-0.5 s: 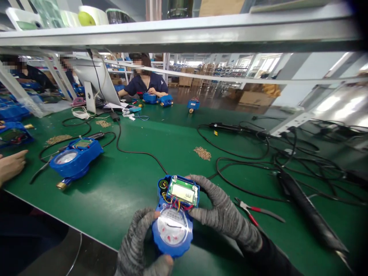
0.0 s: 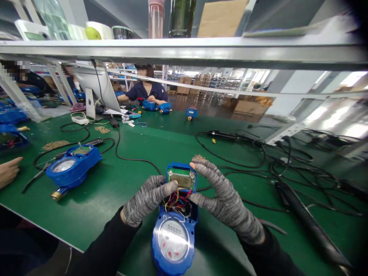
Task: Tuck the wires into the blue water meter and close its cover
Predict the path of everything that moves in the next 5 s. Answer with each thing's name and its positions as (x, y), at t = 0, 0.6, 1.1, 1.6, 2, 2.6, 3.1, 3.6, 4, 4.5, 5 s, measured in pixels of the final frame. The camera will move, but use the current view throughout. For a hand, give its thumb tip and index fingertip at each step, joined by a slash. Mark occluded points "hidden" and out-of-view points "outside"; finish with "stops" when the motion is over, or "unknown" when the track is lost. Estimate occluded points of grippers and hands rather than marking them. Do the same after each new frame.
blue meter display cover with LCD board: (181, 177) (176, 169) (174, 173) (172, 170) (171, 168) (175, 174) (171, 174) (172, 178) (176, 176) (173, 172) (172, 176)
left hand: (181, 187)/(189, 182) (177, 177)/(180, 173) (170, 175)/(177, 171) (171, 175)/(176, 171) (173, 178)/(176, 172) (177, 180)/(174, 176) (172, 176)/(178, 172) (173, 179)/(178, 175) (179, 186)/(180, 180) (175, 181)/(176, 174) (180, 186)/(182, 180)
right hand: (193, 190)/(195, 168) (185, 185)/(185, 180) (191, 189)/(192, 195) (181, 189)/(179, 190) (188, 187)/(184, 190) (193, 182)/(197, 199) (193, 175)/(198, 193) (190, 188)/(187, 187) (193, 183)/(192, 185) (196, 187)/(194, 191) (198, 193)/(194, 197)

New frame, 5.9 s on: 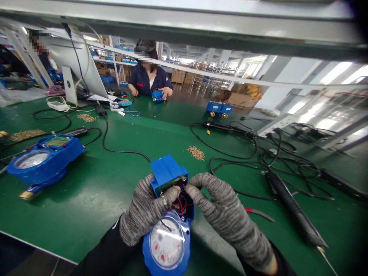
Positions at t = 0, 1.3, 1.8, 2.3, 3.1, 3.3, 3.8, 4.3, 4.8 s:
blue meter display cover with LCD board: (168, 174) (163, 176) (164, 182) (154, 170) (158, 174) (159, 174) (161, 175) (147, 169) (149, 170)
left hand: (180, 188)/(178, 179) (169, 189)/(178, 175) (163, 187)/(181, 180) (164, 174)/(171, 169) (172, 180)/(167, 175) (174, 180)/(168, 176) (175, 179)/(172, 174) (159, 171)/(156, 166) (163, 173)/(161, 168)
right hand: (194, 186)/(191, 192) (191, 181)/(188, 182) (181, 182)/(181, 185) (198, 186)/(191, 184) (190, 191)/(179, 189) (191, 186)/(181, 185) (194, 190)/(185, 193) (187, 200)/(183, 196) (189, 190)/(179, 187)

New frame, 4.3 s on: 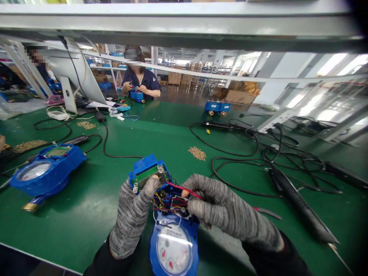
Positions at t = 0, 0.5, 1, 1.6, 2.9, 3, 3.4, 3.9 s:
blue water meter: (174, 234) (174, 234) (175, 231) (177, 230) (178, 234) (178, 234) (182, 237) (186, 243)
blue meter display cover with LCD board: (148, 174) (150, 175) (158, 178) (155, 178) (158, 185) (157, 186) (163, 196) (171, 198)
left hand: (160, 175)/(157, 171) (164, 177)/(162, 172) (169, 181)/(169, 177) (159, 181)/(161, 178) (176, 189)/(176, 186) (177, 192)/(175, 186) (183, 202)/(175, 189) (188, 217)/(178, 185)
right hand: (190, 204)/(185, 200) (190, 193)/(181, 191) (189, 183)/(186, 187) (182, 181)/(183, 189) (198, 220)/(199, 201) (198, 220)/(199, 201) (196, 209)/(194, 197) (198, 216)/(199, 199)

